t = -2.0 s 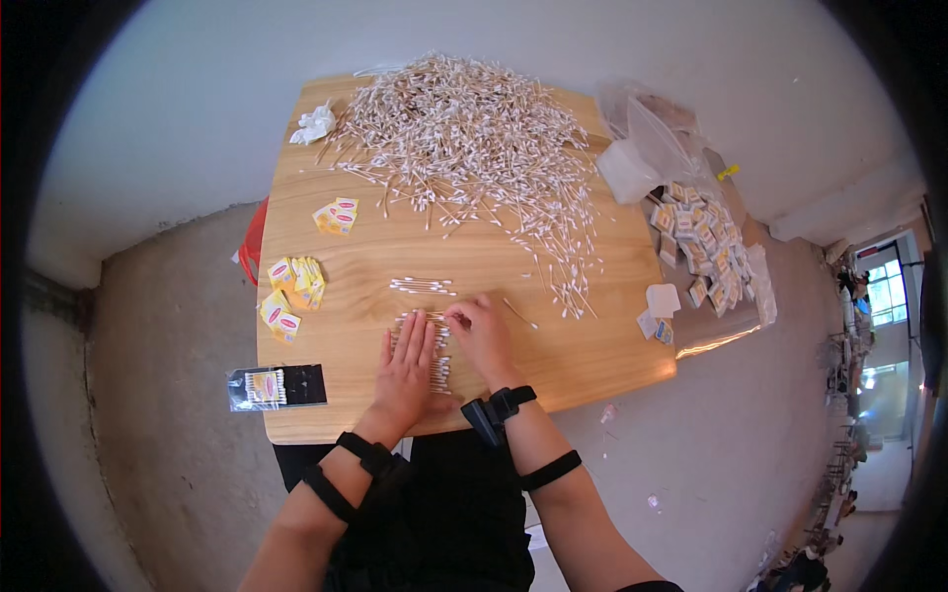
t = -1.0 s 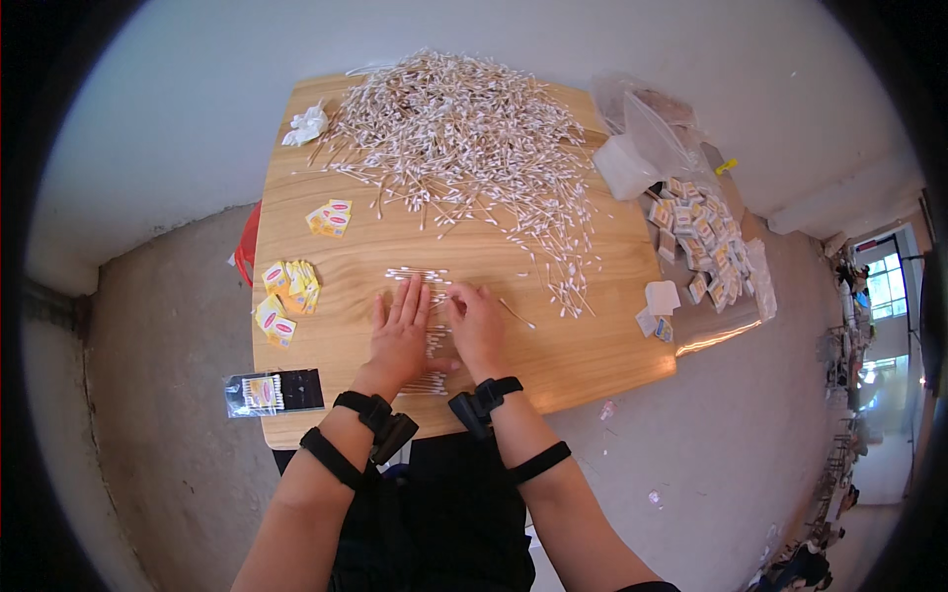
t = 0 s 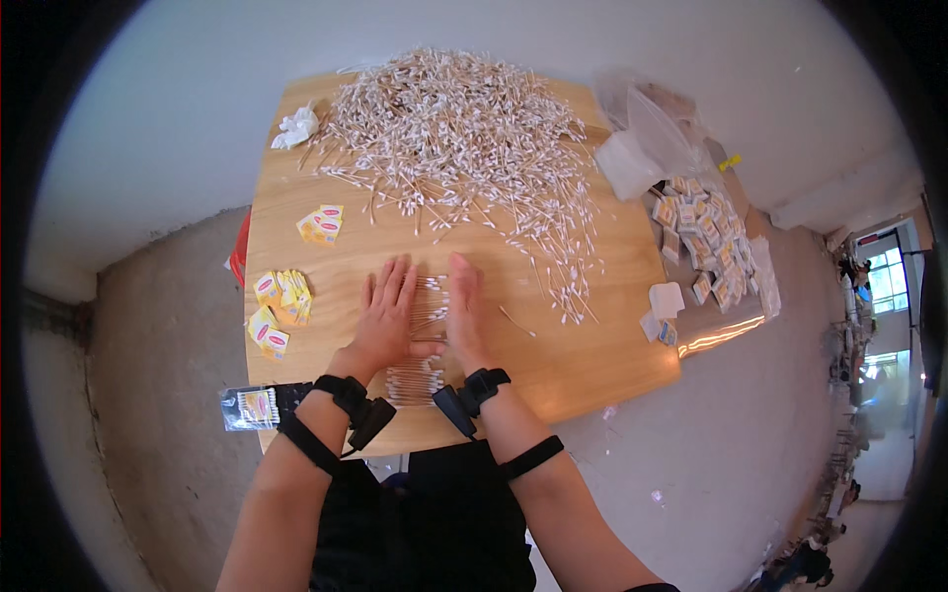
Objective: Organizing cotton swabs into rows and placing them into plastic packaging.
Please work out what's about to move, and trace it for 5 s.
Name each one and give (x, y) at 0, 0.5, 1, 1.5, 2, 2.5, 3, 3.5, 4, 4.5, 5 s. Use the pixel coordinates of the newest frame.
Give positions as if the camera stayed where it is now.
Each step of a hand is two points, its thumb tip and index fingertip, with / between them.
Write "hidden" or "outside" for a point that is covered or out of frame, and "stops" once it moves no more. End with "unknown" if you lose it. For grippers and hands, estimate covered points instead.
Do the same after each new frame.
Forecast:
row of cotton swabs: (425, 297) (421, 310) (412, 304) (412, 309) (404, 307) stops
left hand: (440, 350)/(405, 264) (441, 373)/(403, 286) (449, 373)/(415, 286) (443, 386)/(418, 299) (434, 411)/(390, 326) (443, 431)/(408, 347) unknown
right hand: (456, 274)/(455, 258) (448, 286)/(446, 266) (484, 297)/(461, 279) (475, 299)/(459, 282) (455, 333)/(455, 307) (474, 337)/(466, 310) (467, 336)/(461, 311) (444, 361)/(447, 344) (435, 370)/(438, 362) (463, 351)/(463, 333) (472, 353)/(461, 329)

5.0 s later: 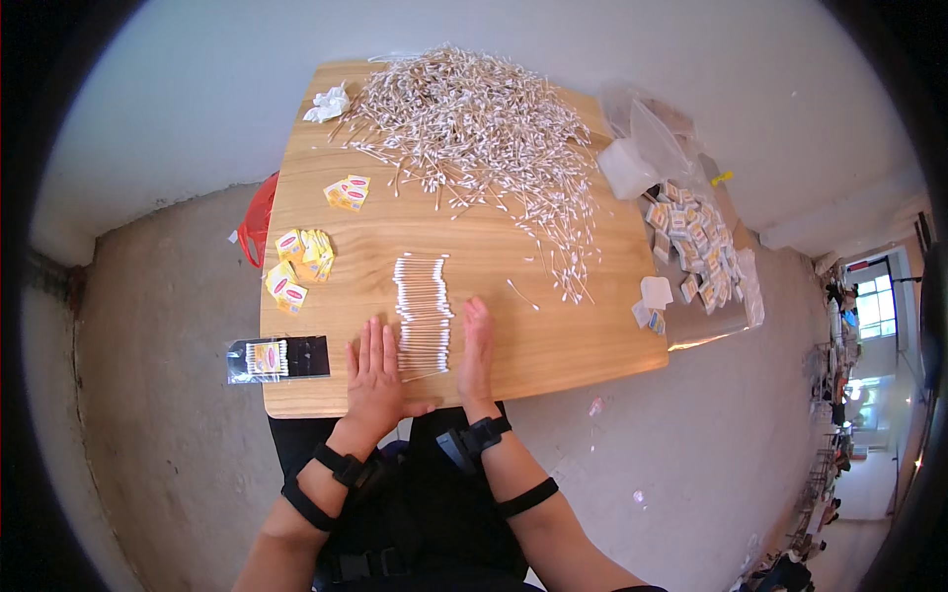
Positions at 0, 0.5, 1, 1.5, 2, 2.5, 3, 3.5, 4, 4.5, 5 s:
left hand: (430, 411)/(388, 327) (419, 388)/(390, 323) (429, 380)/(390, 308) (435, 383)/(400, 296) (441, 378)/(423, 296) (436, 335)/(393, 256) (437, 353)/(393, 271) (433, 381)/(395, 297) (438, 419)/(404, 334) stops
right hand: (480, 322)/(468, 301) (481, 326)/(474, 304) (481, 310)/(480, 293) (465, 300)/(463, 283) (470, 291)/(467, 274) (469, 248)/(468, 239) (450, 268)/(443, 254) (440, 297)/(442, 276) (452, 329)/(446, 310) (446, 325)/(446, 311) (442, 320)/(447, 319)

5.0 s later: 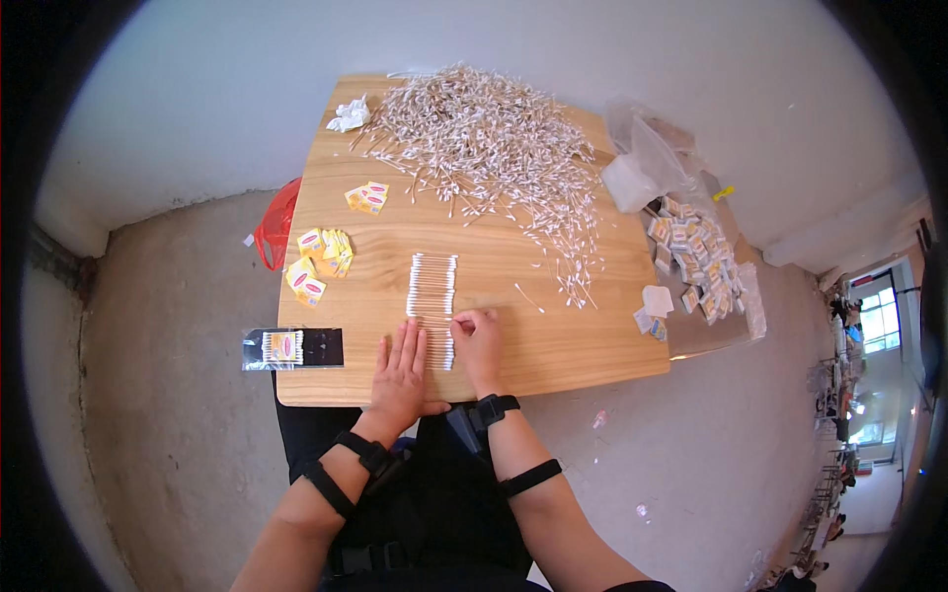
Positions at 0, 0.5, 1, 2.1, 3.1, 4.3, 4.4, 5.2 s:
row of cotton swabs: (434, 351) (435, 350) (433, 353) (433, 355) (351, 346) (328, 351) (327, 351) (318, 351)
left hand: (447, 410)/(421, 331) (450, 412)/(428, 331) (448, 417)/(425, 338) (449, 416)/(425, 337) (359, 374)/(334, 321) (274, 334)/(278, 338) stops
right hand: (454, 321)/(458, 320) (458, 315)/(460, 313) (447, 349)/(448, 341) (450, 340)/(452, 337) (359, 325)/(359, 309) (347, 322)/(335, 295) (345, 322)/(333, 295) (331, 326)/(334, 306)

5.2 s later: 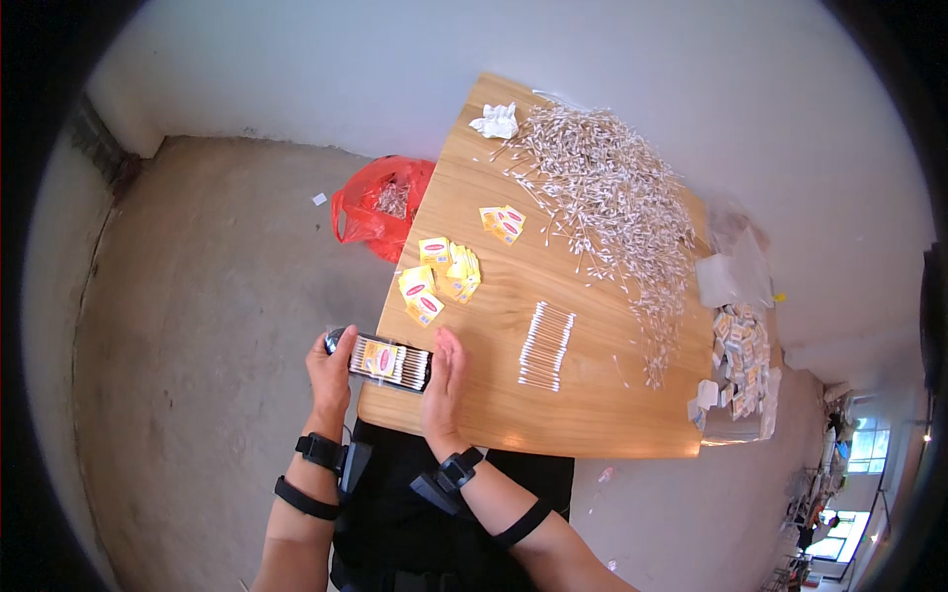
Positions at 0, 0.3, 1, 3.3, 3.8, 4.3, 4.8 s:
row of cotton swabs: (409, 367) (372, 357) hidden hidden hidden hidden hidden
row of cotton swabs: (542, 366) (542, 366) (542, 366) (445, 369) (424, 372) (420, 368) (396, 361)
left hand: (351, 329)/(351, 336) (350, 329)/(350, 336) (501, 402)/(498, 345) (449, 405)/(437, 348) (445, 425)/(427, 351) (349, 329)/(353, 337) (348, 327)/(352, 335)
right hand: (435, 348)/(439, 326) (402, 342)/(410, 319) (586, 385)/(577, 376) (465, 355)/(462, 334) (441, 342)/(447, 314) (446, 343)/(446, 314) (420, 332)/(424, 303)

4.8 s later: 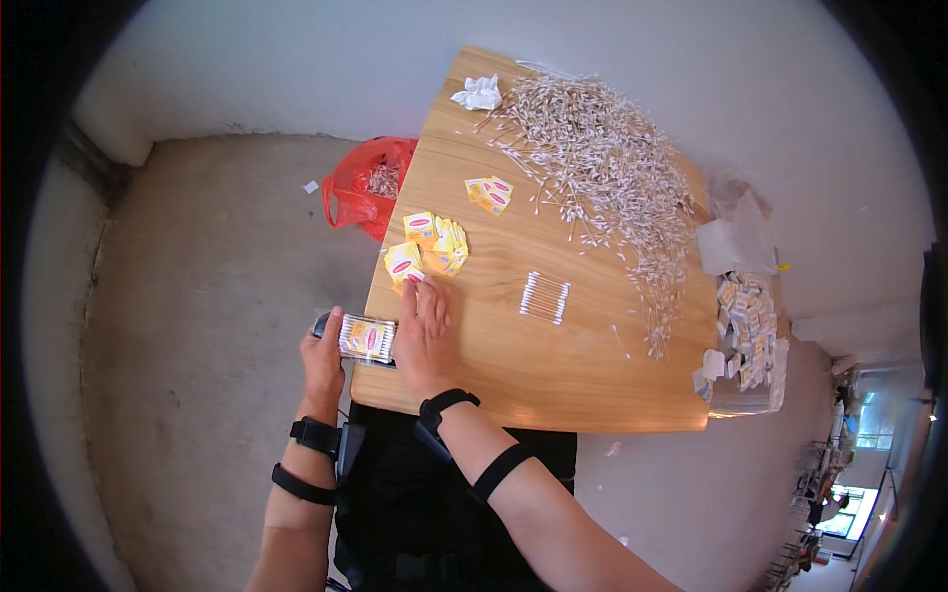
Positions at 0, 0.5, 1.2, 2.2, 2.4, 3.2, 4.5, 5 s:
row of cotton swabs: (545, 297) (545, 297) (545, 297) (535, 312) (536, 312) (530, 316) (487, 355) (460, 351)
left hand: (336, 310)/(341, 317) (332, 311)/(337, 319) (341, 322)/(300, 300) (525, 350)/(534, 297) (527, 344)/(540, 287) (523, 360)/(523, 305) (507, 401)/(486, 334) (465, 371)/(463, 328)
right hand: (407, 309)/(410, 280) (405, 329)/(414, 305) (558, 341)/(544, 331) (568, 347)/(551, 333) (569, 345)/(550, 331) (582, 328)/(565, 311) (534, 324)/(546, 307) (483, 333)/(478, 312)

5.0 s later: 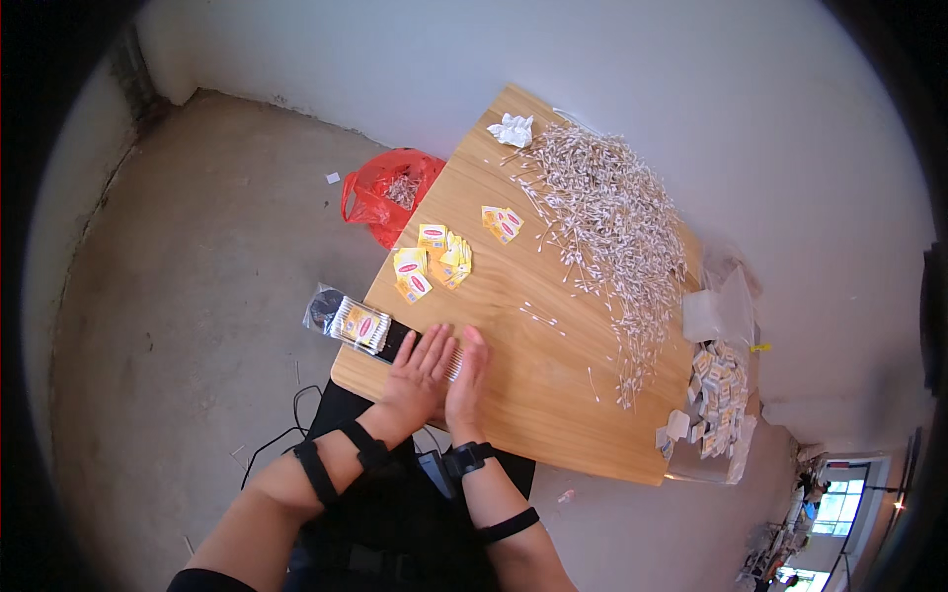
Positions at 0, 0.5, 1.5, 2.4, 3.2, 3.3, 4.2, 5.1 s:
clear plastic swab bag with yellow label: (355, 323) (355, 323) (352, 326) (353, 327) (350, 325) (354, 323) (289, 288) (424, 364)
row of cotton swabs: (443, 360) (407, 350) (386, 339) (366, 329) hidden hidden hidden hidden
left hand: (443, 380)/(450, 339) (420, 404)/(411, 330) (333, 294)/(336, 302) (332, 296)/(334, 304) (309, 303)/(310, 315) (291, 305)/(296, 314) (309, 295)/(310, 290) (423, 354)/(426, 342)
right hand: (469, 347)/(467, 327) (433, 328)/(449, 302) (408, 319)/(419, 291) (404, 325)/(406, 305) (388, 315)/(394, 295) (395, 313)/(398, 294) (322, 276)/(337, 252) (458, 378)/(468, 358)

